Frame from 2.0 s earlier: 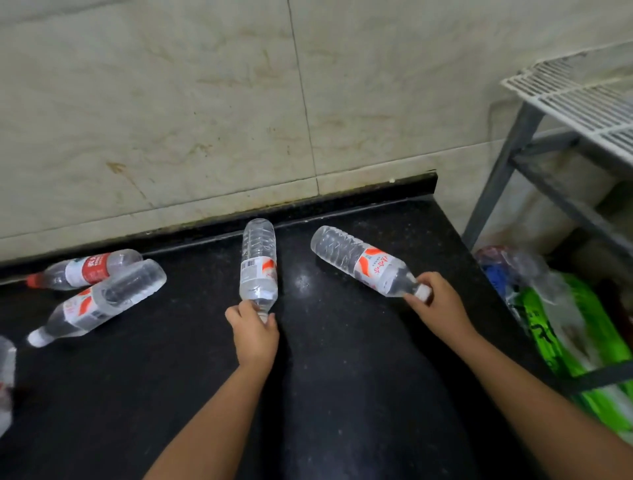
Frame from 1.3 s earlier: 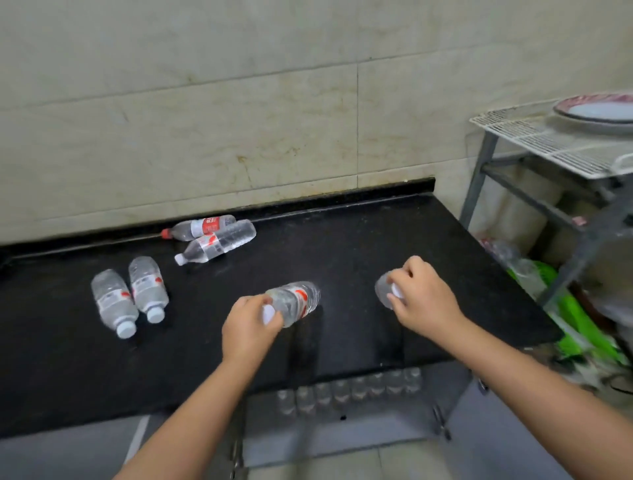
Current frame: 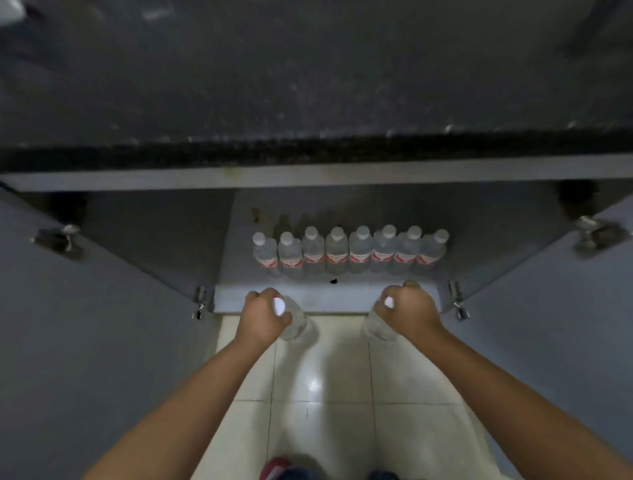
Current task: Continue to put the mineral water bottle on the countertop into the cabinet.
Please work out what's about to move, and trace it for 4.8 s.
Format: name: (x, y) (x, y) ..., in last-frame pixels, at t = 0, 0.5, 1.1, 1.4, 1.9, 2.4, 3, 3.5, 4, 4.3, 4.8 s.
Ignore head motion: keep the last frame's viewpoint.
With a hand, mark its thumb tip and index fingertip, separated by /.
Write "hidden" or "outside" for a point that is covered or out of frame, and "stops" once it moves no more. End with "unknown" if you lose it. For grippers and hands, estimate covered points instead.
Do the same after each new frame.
white-capped water bottle: (291, 317) (247, 308) (234, 292) (232, 289) (222, 283) (228, 264) (223, 255) stops
white-capped water bottle: (380, 323) (306, 304) (271, 292) (268, 291) (245, 285) (247, 263) (242, 254) stops
left hand: (287, 314)/(277, 298) (233, 302)/(240, 289) (229, 272)/(211, 270) (221, 280)/(221, 258) (208, 267)/(212, 256) (218, 250)/(217, 243) (213, 249)/(211, 225) (227, 277)/(224, 258) (138, 269)/(132, 231) outside outside
right hand: (375, 297)/(379, 302) (304, 297)/(295, 288) (269, 282)/(255, 278) (252, 278)/(242, 269) (232, 270)/(237, 262) (231, 246)/(236, 241) (238, 241)/(232, 222) (247, 267)/(250, 252) (226, 302)/(251, 281) outside outside

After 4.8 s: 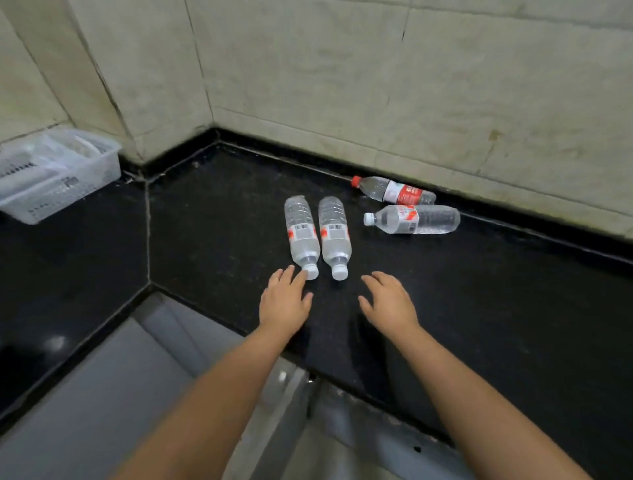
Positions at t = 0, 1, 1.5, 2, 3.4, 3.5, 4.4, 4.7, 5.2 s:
white-capped water bottle: (302, 234) (298, 286) outside outside outside outside outside outside outside
white-capped water bottle: (334, 235) (378, 326) outside outside outside outside outside stops
left hand: (310, 288)/(302, 264) (295, 351)/(299, 333) outside outside outside/(470, 474) outside/(469, 465) outside/(459, 473) outside/(474, 463) outside/(458, 470)
right hand: (361, 292)/(363, 268) (406, 414)/(398, 401) outside outside outside outside outside outside outside

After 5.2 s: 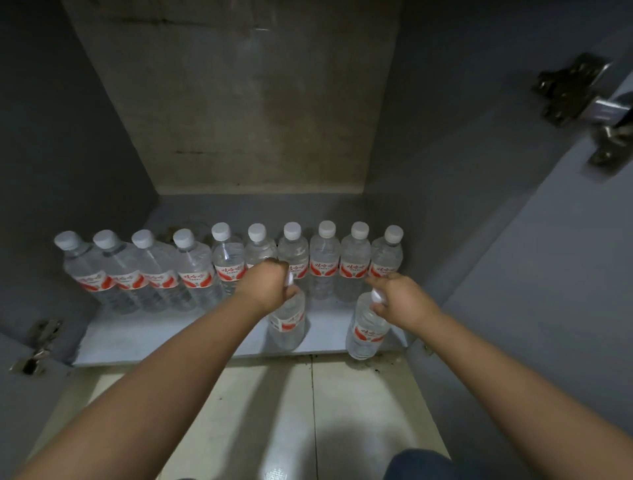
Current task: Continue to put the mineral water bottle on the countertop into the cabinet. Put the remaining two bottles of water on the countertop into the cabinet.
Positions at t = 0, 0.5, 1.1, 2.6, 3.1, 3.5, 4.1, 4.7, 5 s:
white-capped water bottle: (287, 318) (342, 313) (365, 294) hidden hidden hidden hidden hidden hidden
white-capped water bottle: (368, 328) (391, 310) (391, 295) (399, 283) stops
left hand: (295, 286)/(282, 275) (348, 281)/(349, 267) (374, 264)/(372, 255) unknown
right hand: (370, 302)/(361, 272) (401, 281)/(397, 271) (401, 257)/(397, 251) unknown

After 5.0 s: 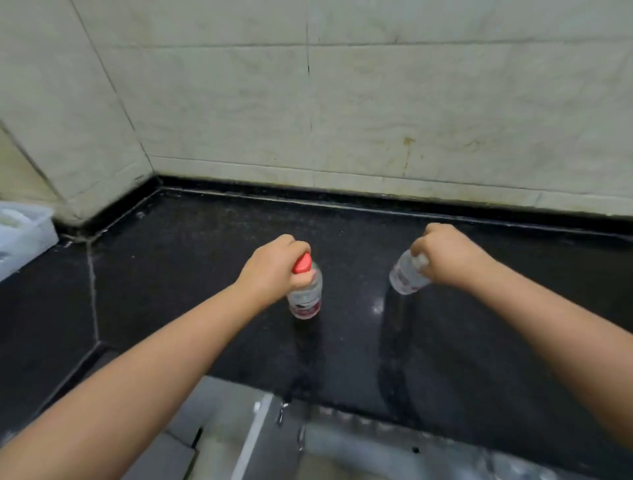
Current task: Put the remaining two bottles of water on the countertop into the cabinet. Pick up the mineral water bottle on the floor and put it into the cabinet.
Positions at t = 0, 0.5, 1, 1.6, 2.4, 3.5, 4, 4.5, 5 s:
white-capped water bottle: (410, 271) outside outside outside (482, 479) (484, 471) stops
red-capped water bottle: (305, 290) outside outside outside (454, 470) (455, 460) stops
left hand: (316, 267)/(307, 251) outside outside outside/(447, 472) (472, 450)/(460, 441) outside outside outside outside
right hand: (418, 258)/(409, 250) outside outside outside (482, 461)/(481, 442) outside outside outside outside

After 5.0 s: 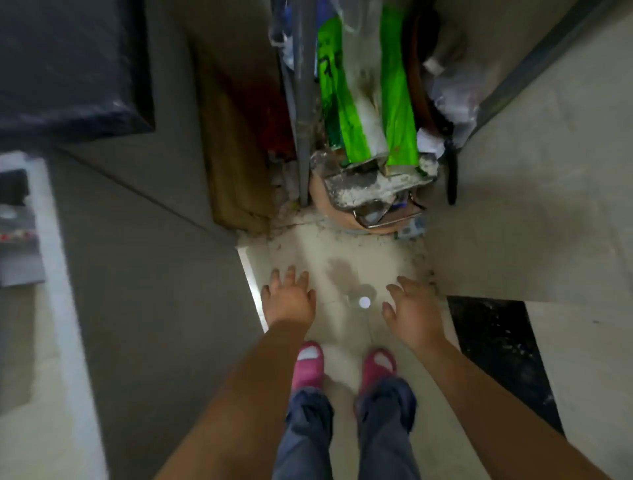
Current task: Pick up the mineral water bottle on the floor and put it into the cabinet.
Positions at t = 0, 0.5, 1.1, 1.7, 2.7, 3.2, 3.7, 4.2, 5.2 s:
white-capped water bottle: (295, 304) (295, 304) (301, 316) (306, 449) (74, 393) outside (37, 272) (46, 262) (35, 270)
white-capped water bottle: (362, 297) (362, 297) (363, 309) (346, 386) outside (27, 330) (83, 256) stops
left hand: (312, 286)/(304, 266) (303, 312)/(288, 296) (307, 356)/(303, 341) outside/(298, 469) outside outside (26, 261)/(25, 257) (36, 245)/(33, 234) (18, 241)/(14, 244)
right hand: (386, 319)/(391, 302) (357, 306)/(358, 288) (384, 344)/(376, 327) (413, 453)/(382, 436) outside outside (60, 252)/(62, 240) (61, 245)/(49, 231) (61, 248)/(46, 231)

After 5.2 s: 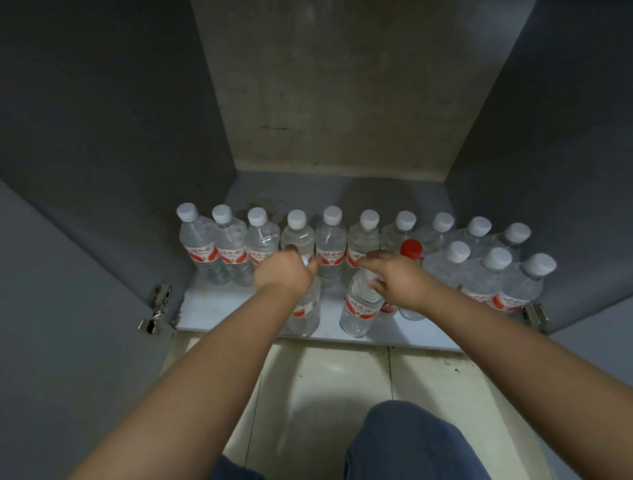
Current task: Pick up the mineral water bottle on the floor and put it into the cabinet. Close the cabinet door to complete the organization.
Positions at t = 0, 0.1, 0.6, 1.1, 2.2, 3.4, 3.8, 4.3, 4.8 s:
white-capped water bottle: (304, 304) (304, 304) (323, 297) (321, 289) (325, 272) (325, 272) (325, 272) (325, 272) hidden
white-capped water bottle: (363, 302) (363, 302) (362, 295) (354, 290) (364, 274) (364, 274) (364, 274) (364, 274) hidden
gray cabinet door: (64, 336) (64, 336) (64, 336) (64, 336) (64, 336) (64, 336) outside outside (162, 217)
gray cabinet door: (589, 366) (589, 366) (589, 366) (589, 366) (589, 366) hidden hidden hidden outside
left hand: (318, 255)/(291, 261) (320, 264)/(295, 253) (329, 268)/(321, 253) (330, 261)/(325, 241) (615, 225)/(549, 171) unknown
right hand: (366, 279)/(347, 253) (360, 282)/(347, 255) (369, 266)/(361, 253) (359, 263)/(350, 246) outside unknown

